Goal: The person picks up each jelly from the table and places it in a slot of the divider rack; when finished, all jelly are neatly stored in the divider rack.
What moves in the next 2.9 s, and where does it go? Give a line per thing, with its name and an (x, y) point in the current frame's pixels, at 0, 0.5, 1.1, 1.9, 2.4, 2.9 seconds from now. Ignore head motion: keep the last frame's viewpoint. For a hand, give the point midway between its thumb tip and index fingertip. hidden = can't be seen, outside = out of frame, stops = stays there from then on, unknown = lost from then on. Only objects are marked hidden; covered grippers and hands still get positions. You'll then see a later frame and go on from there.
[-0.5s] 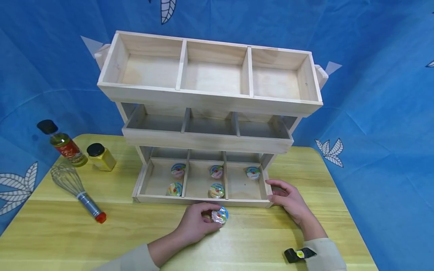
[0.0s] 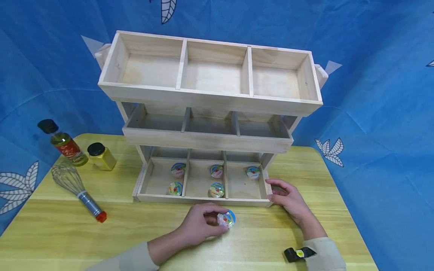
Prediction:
small jelly cup with colorful lid: (227, 219) (237, 197) (251, 177) (257, 184) (256, 190) (258, 192)
left hand: (228, 219) (239, 199) (254, 178) (259, 185) (260, 190) (259, 190)

